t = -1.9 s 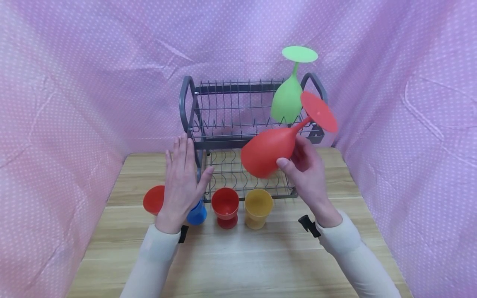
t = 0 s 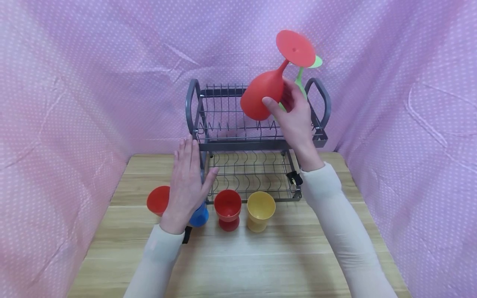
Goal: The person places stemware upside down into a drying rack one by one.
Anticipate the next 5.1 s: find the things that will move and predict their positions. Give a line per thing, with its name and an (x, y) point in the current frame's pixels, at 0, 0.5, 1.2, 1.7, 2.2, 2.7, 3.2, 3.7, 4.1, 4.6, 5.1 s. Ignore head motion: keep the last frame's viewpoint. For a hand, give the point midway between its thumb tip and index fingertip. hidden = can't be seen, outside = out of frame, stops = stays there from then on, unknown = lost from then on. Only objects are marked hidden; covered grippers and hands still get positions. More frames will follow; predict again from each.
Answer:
red plastic wine glass: (271, 87) (266, 89) (261, 96) stops
right hand: (271, 86) (266, 87) (262, 93) (260, 96) (259, 96) (268, 86) (283, 88) (288, 105) (290, 121) (278, 146) (271, 165)

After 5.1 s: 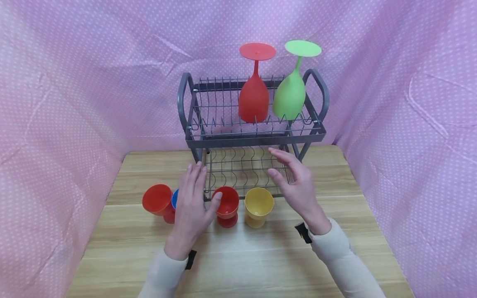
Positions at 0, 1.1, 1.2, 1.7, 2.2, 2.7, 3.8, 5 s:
yellow plastic wine glass: (258, 207) (258, 207) (258, 207) (258, 207) (258, 207) (258, 207) (264, 198) (255, 200)
left hand: (211, 181) (227, 197) (227, 197) (227, 198) (229, 203) (229, 203) (229, 197) (237, 197)
right hand: (269, 162) (265, 188) (266, 190) (267, 198) (263, 205) (261, 208) (263, 200) (247, 204)

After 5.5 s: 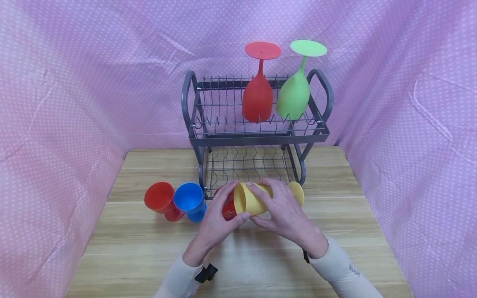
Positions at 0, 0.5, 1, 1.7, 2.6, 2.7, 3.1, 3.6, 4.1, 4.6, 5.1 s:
yellow plastic wine glass: (259, 199) (258, 198) (255, 194) (251, 188) (248, 183) (249, 183) (251, 183) (252, 183) (252, 182) (254, 180) (257, 179)
left hand: (241, 197) (241, 198) (236, 196) (228, 194) (222, 190) (222, 191) (226, 191) (226, 192) (227, 193) (226, 192) (209, 174)
right hand: (247, 205) (247, 205) (250, 203) (260, 205) (259, 197) (259, 194) (259, 188) (256, 185) (257, 183) (260, 180) (263, 179)

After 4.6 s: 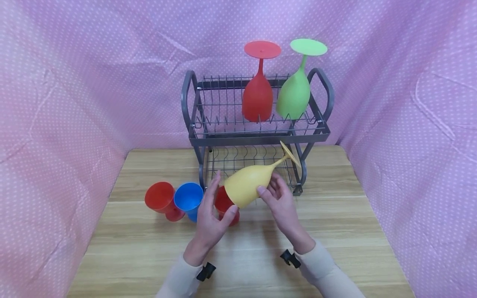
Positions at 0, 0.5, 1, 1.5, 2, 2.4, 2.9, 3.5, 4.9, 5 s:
yellow plastic wine glass: (254, 180) (257, 179) (258, 176) (257, 169) (253, 156) (248, 141) (242, 121) (235, 94) (222, 80) (221, 81)
left hand: (226, 192) (209, 174) (199, 154) unknown
right hand: (260, 180) (264, 179) (264, 175) (263, 168) (260, 155) (254, 139) (246, 120) (239, 95) (221, 76) (220, 77)

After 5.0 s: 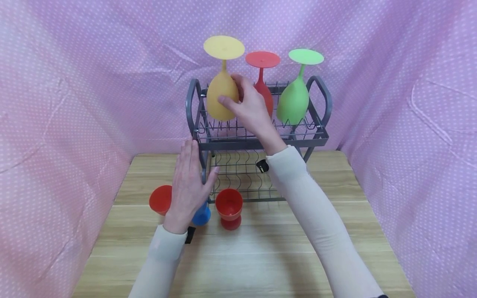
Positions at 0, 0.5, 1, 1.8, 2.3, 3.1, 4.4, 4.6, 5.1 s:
yellow plastic wine glass: (223, 88) (217, 94) (218, 97) stops
right hand: (222, 85) (219, 90) (217, 93) (229, 81) (237, 93) (251, 128) (258, 179) (260, 182) (264, 190)

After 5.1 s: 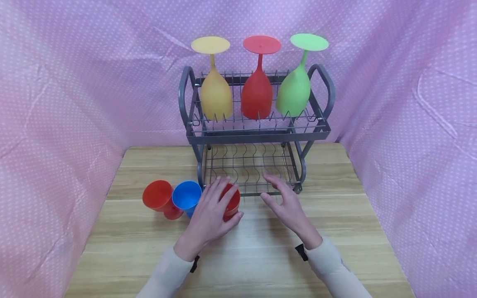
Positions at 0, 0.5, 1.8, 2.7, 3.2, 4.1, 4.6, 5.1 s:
red plastic wine glass: (231, 203) (231, 203) (229, 205) (230, 204) (234, 198) (240, 186) (244, 183) (247, 183)
left hand: (237, 202) (238, 200) (233, 205) (218, 201) (212, 195) (211, 185) (215, 184) (219, 184)
right hand: (262, 186) (266, 191) (267, 193) (270, 192) (274, 187) (277, 182) (264, 188) (257, 185)

